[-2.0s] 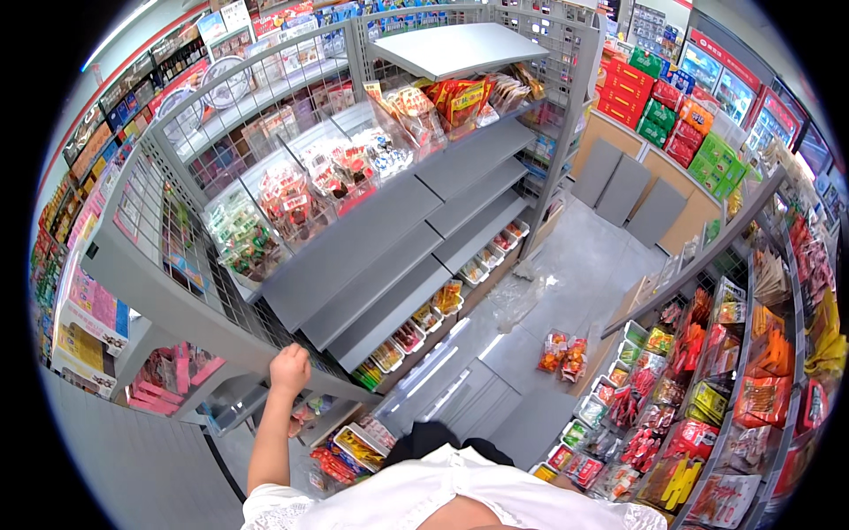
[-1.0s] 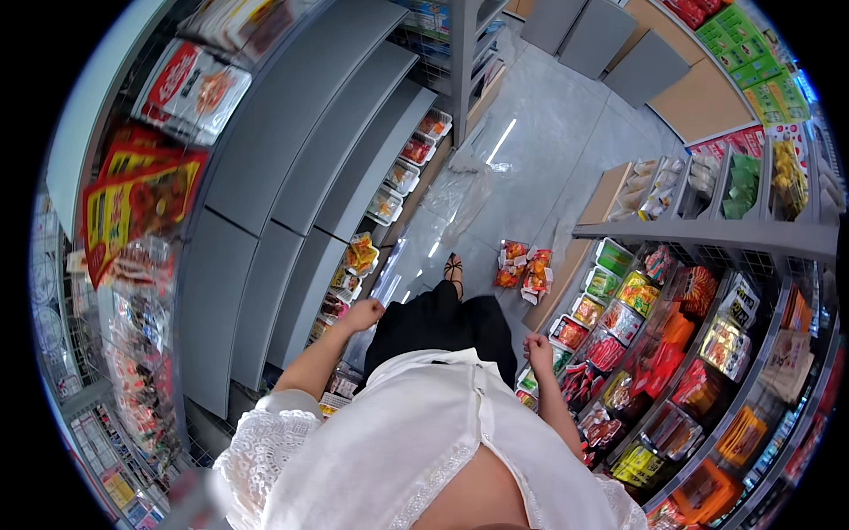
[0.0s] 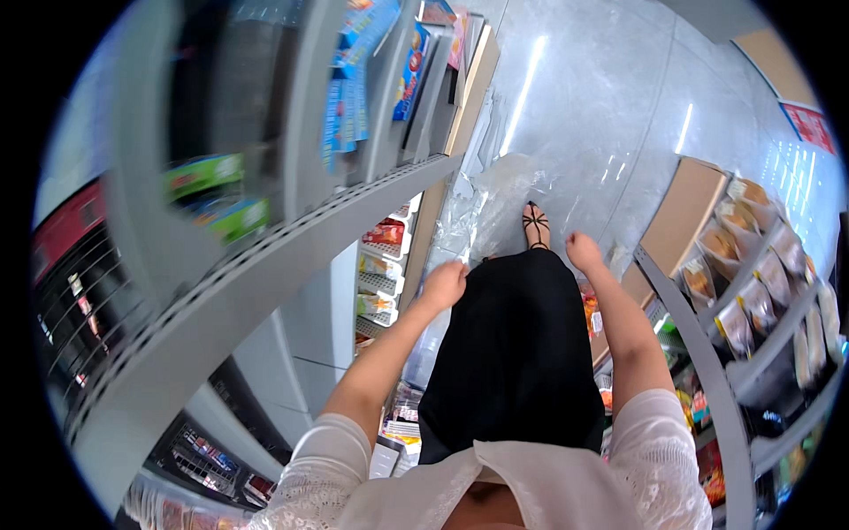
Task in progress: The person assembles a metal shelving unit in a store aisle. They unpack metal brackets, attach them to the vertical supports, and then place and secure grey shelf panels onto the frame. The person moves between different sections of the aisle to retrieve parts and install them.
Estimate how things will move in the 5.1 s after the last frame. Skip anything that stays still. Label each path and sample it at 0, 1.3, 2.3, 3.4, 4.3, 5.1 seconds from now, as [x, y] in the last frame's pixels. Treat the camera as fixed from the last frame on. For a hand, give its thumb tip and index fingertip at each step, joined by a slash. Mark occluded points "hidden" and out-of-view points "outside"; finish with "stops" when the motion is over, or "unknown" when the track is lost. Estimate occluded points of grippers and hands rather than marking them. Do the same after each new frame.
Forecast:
bunch of grey metal brackets: hidden [492, 138] [494, 139] [546, 155] [518, 175] [485, 202]
clear bubble wrap: [491, 199] [501, 190] [507, 190] [518, 191] [499, 177] [499, 177]
left hand: [459, 277]/[462, 273] [476, 179]/[473, 168] [484, 187]/[485, 180] [484, 184]/[485, 181] [501, 162]/[506, 168] [481, 190]/[482, 198]
right hand: [565, 242]/[569, 243] [494, 152]/[503, 158] [493, 136]/[506, 134] [574, 149]/[572, 149] [548, 173]/[542, 162] [488, 145]/[483, 143]

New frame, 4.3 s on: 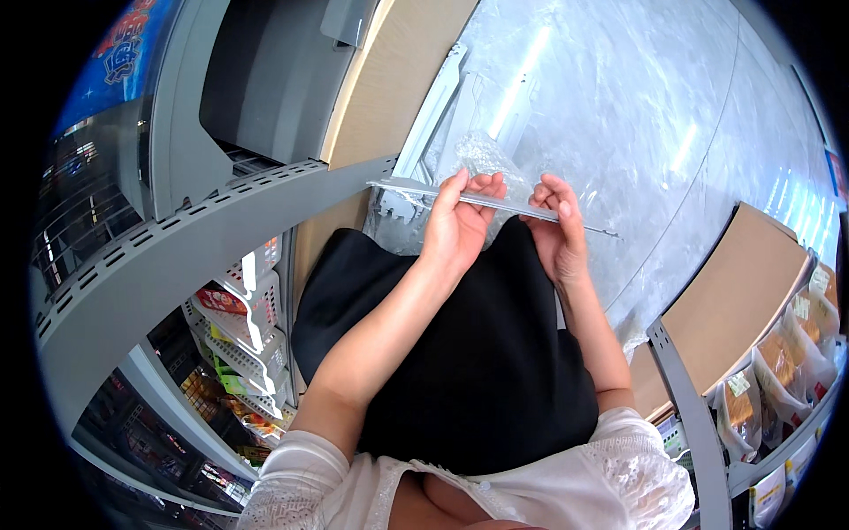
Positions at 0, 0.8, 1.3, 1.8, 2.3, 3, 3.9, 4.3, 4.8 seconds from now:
bunch of grey metal brackets: [491, 203] [427, 240] [436, 243] [436, 240] [435, 228] [463, 209] [481, 210] [471, 206] [451, 194]
left hand: [457, 169]/[468, 184] [420, 217]/[424, 230] [426, 221]/[436, 235] [428, 218]/[437, 232] [436, 207]/[451, 219] [475, 201]/[485, 190] [444, 180]/[451, 182] [424, 186]/[441, 187] [401, 203]/[414, 202]
right hand: [561, 207]/[546, 180] [441, 134]/[433, 129] [455, 149]/[445, 145] [472, 157]/[465, 154] [541, 194]/[544, 184] [528, 266]/[517, 226] [586, 262]/[579, 221] [578, 206]/[575, 199] [553, 128]/[549, 138]

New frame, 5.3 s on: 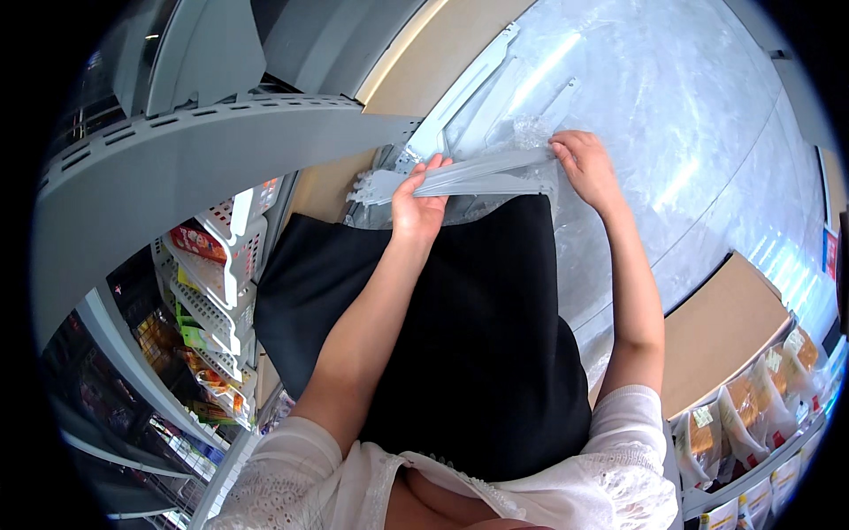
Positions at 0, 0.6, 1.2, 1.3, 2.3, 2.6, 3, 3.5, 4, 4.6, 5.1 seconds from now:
bunch of grey metal brackets: [454, 179] [458, 180] [462, 179] [463, 178] [468, 202] [475, 217] [468, 232] [477, 226] [476, 195] [480, 189] [492, 186]
grey metal bracket: hidden hidden hidden hidden [486, 176] [488, 173] [531, 167] stops
left hand: [422, 175]/[423, 166] [437, 160]/[442, 159] [435, 158]/[445, 158] [435, 157]/[446, 158] [447, 182]/[455, 169] [463, 203]/[472, 191] [440, 207]/[454, 211] [442, 189]/[458, 202] [474, 188]/[494, 181] [502, 205]/[498, 176] [488, 185]/[488, 155]
right hand: [558, 146]/[558, 138] [542, 219]/[542, 197] [551, 204]/[546, 188] [553, 203]/[547, 188] [579, 189]/[571, 174] [521, 174]/[509, 163] [469, 101]/[460, 96] [517, 171]/[521, 157] [498, 239]/[501, 189] [512, 242]/[516, 215] [492, 224]/[502, 205]

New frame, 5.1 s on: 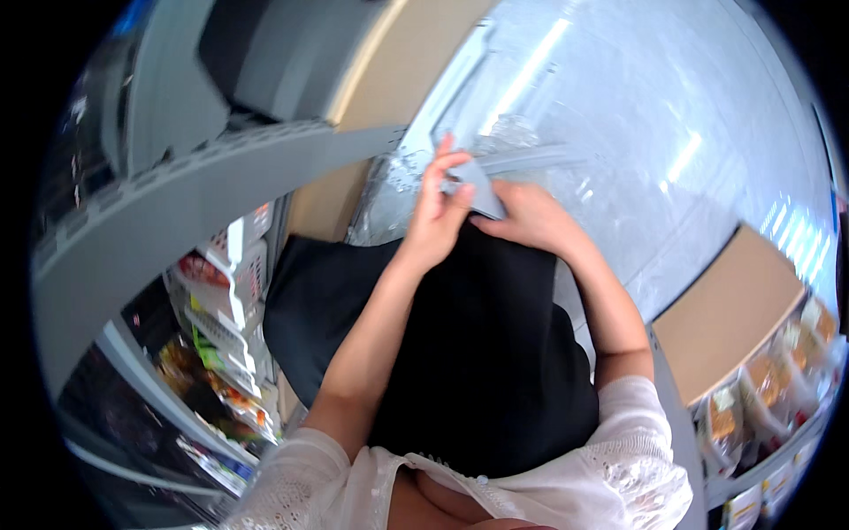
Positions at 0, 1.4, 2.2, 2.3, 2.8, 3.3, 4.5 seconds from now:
bunch of grey metal brackets: [475, 185] hidden hidden hidden hidden outside outside

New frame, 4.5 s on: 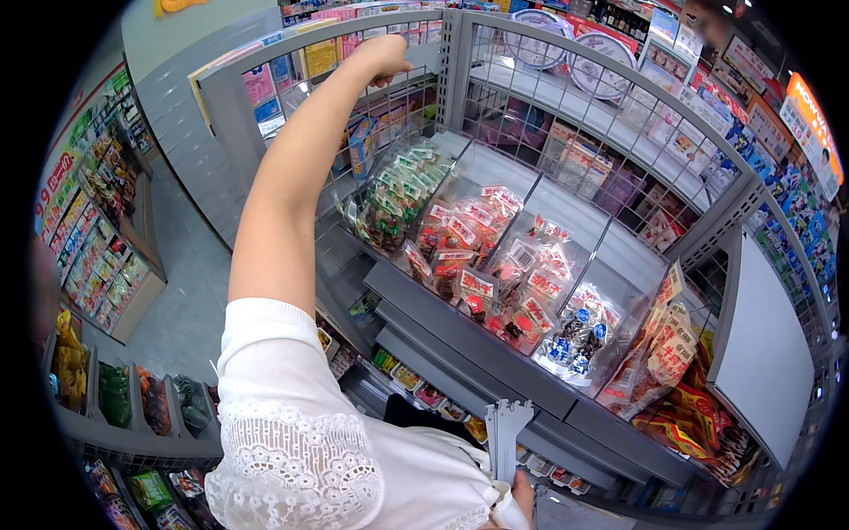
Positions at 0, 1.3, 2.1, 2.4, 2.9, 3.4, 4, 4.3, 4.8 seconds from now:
bunch of grey metal brackets: [504, 444] [496, 434] [497, 437] [494, 434] [490, 430] [496, 431] [496, 435] [472, 431] [428, 382]
grey metal bracket: [398, 64] [393, 62] [399, 57] [406, 55] [404, 60] [404, 60] [388, 77] [403, 99] [403, 99]
left hand: [407, 68]/[392, 65] [406, 74]/[391, 70] [405, 63]/[392, 58] [413, 63]/[397, 60] [415, 67]/[397, 68] [416, 63]/[405, 59] [393, 78]/[386, 66] [393, 418]/[417, 395] [423, 390]/[477, 392]
right hand: [486, 481]/[503, 477] [477, 472]/[494, 467] [478, 473]/[495, 468] [476, 472]/[494, 469] [475, 469]/[493, 464] [477, 470]/[493, 464] [480, 477]/[497, 467] [471, 486]/[485, 463] [442, 449]/[461, 414]

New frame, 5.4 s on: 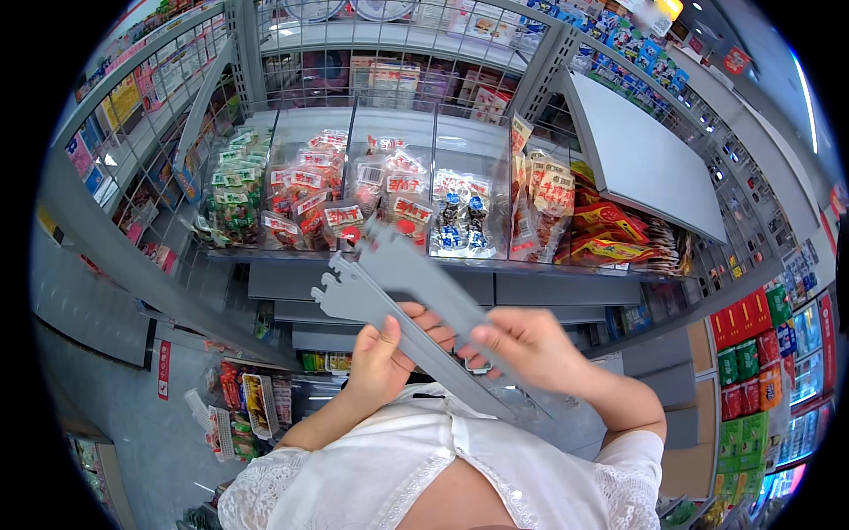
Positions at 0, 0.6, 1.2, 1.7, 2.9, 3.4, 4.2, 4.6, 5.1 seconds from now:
grey shelf panel: [643, 156] [643, 156] [643, 156] [643, 156] [643, 156] [643, 149] [620, 70] [423, 28] [359, 26]
bunch of grey metal brackets: [405, 338] [376, 339] [377, 330] [378, 329] [419, 333] [516, 354] [503, 395] [208, 274] [212, 198]
grey metal bracket: [444, 298] [598, 127] [605, 105] [570, 130] [558, 128] stops
left hand: [386, 315]/[416, 309] [367, 328]/[388, 337] [368, 317]/[388, 327] [371, 318]/[390, 327] [422, 330]/[428, 322] [519, 347]/[517, 340] [484, 376]/[479, 370] [143, 249]/[140, 227] [163, 179]/[169, 157]
right hand: [480, 325]/[475, 333] [584, 104]/[581, 114] [582, 86]/[587, 95] [562, 109]/[568, 108] [668, 218]/[661, 216] [686, 199]/[687, 191] [717, 145]/[712, 133] [477, 50]/[471, 36] [346, 45]/[354, 31]

